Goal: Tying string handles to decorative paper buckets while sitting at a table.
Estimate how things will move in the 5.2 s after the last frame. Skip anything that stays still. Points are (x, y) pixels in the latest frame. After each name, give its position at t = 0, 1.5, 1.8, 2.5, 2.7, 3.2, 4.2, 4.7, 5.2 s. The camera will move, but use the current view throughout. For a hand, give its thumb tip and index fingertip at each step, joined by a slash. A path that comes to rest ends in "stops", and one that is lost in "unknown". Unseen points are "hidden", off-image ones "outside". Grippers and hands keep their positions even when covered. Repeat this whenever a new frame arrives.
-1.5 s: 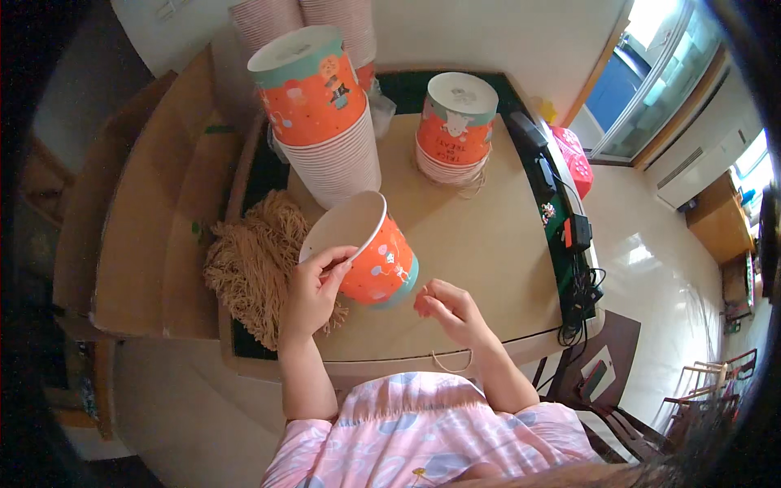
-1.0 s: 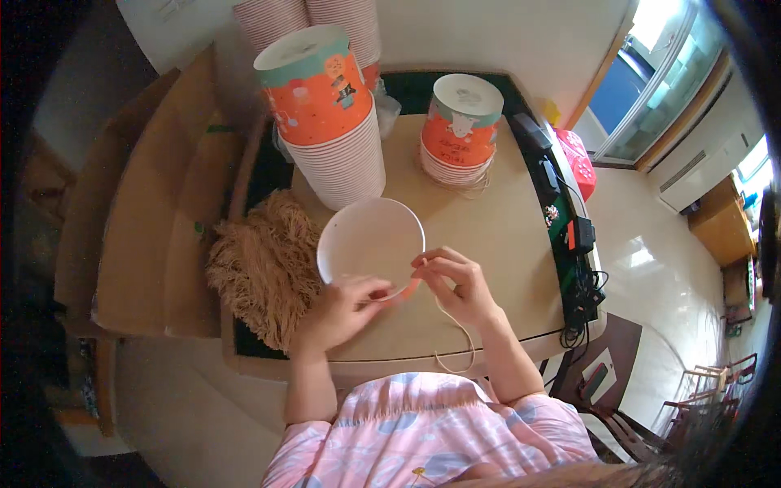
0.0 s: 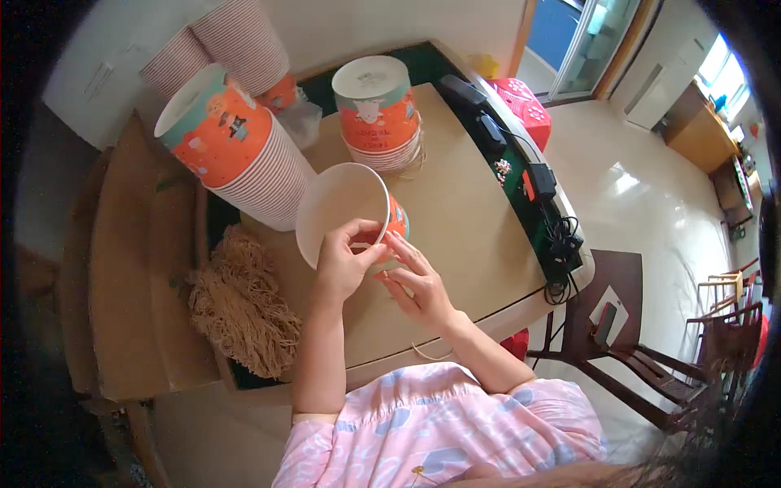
orange and teal paper bucket: (349, 216) (331, 241) (337, 246) (338, 245) (338, 245) (337, 253) (335, 250) (348, 266) (351, 265)
piece of tan string: (421, 354) (422, 351) (447, 349) (431, 355) (431, 354) (443, 328) (401, 319) (409, 326) (414, 322)
left hand: (385, 245)/(386, 230) (372, 269)/(374, 251) (373, 284)/(375, 266) (377, 282)/(378, 262) (378, 280)/(378, 259) (382, 270)/(383, 263) (385, 267)/(370, 241) (397, 257)/(377, 230) (389, 256)/(394, 246)
right hand: (388, 283)/(384, 275) (388, 286)/(385, 282) (391, 283)/(378, 281) (390, 273)/(384, 271) (389, 275)/(383, 273) (393, 276)/(388, 275) (389, 264)/(388, 260) (393, 261)/(391, 253) (396, 260)/(393, 256)

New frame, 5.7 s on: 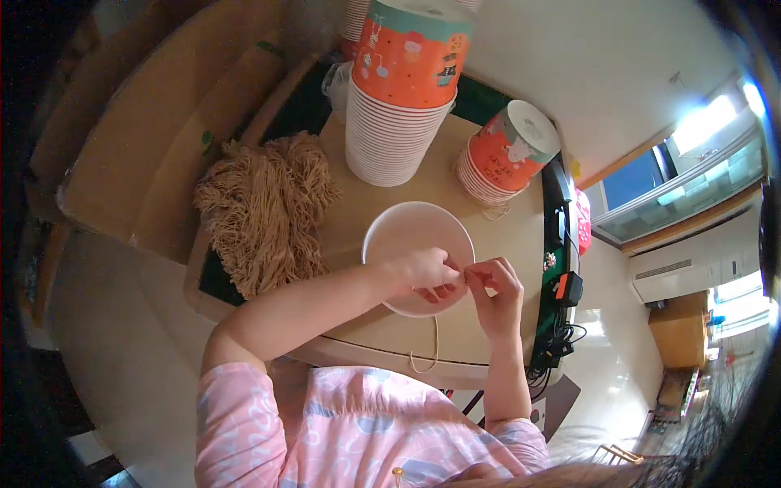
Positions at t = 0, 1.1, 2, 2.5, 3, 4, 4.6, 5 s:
orange and teal paper bucket: (417, 256) (417, 256) (417, 254) (413, 252) (412, 252) (403, 263) stops
piece of tan string: (436, 337) (435, 335) (412, 322) (413, 314) (413, 314) (454, 297) stops
left hand: (462, 280)/(459, 283) (464, 278)/(461, 278) (458, 272)/(454, 286) (463, 264)/(457, 279) (462, 272)/(456, 279) (448, 303)/(445, 302) stops
right hand: (469, 274)/(470, 270) (472, 278)/(473, 275) (456, 281)/(457, 276) (451, 292)/(457, 286) (452, 291)/(456, 288) (454, 304)/(452, 295) stops

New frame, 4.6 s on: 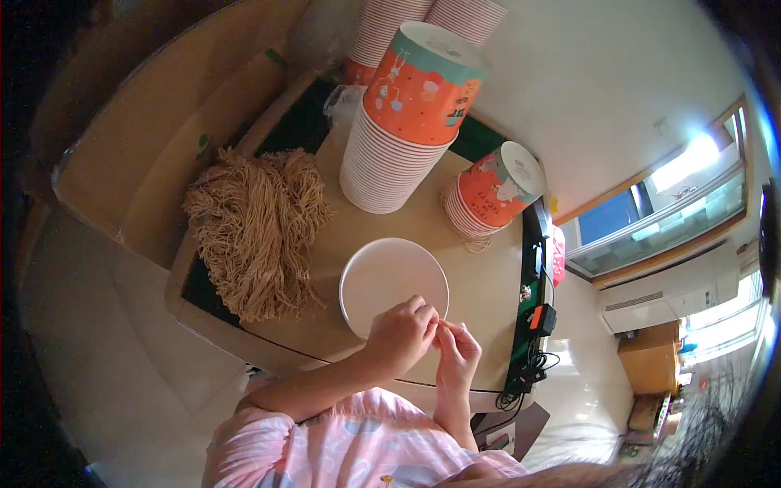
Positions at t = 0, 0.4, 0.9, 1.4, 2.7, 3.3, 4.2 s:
piece of tan string: (439, 323) (440, 322) (396, 367) stops
left hand: (432, 325)/(429, 323) (433, 325)/(430, 324) (427, 324)/(421, 322) (425, 328)/(420, 324) (419, 320)/(416, 318) (419, 326)/(416, 324) (413, 319)/(410, 318)
right hand: (440, 329)/(435, 323) (439, 328)/(434, 322) (430, 330)/(433, 319) (430, 329)/(436, 327) (422, 328)/(427, 327) stops

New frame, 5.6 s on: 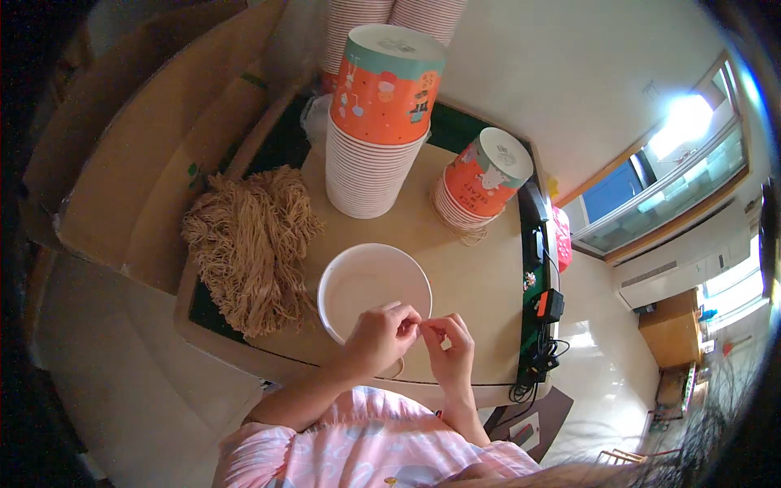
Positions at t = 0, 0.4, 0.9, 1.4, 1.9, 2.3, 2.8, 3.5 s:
orange and teal paper bucket: (375, 296) (375, 306) (370, 316) stops
piece of tan string: (400, 366) (412, 316) (413, 320) (418, 320) (417, 322) (416, 322) (424, 318) (420, 332)
left hand: (415, 327)/(413, 322) (397, 316)/(396, 310) (407, 326)/(404, 317) (410, 327)/(410, 316) (414, 320)/(411, 314) (413, 318)/(409, 316) (415, 319)/(407, 315) (417, 338)/(417, 340)

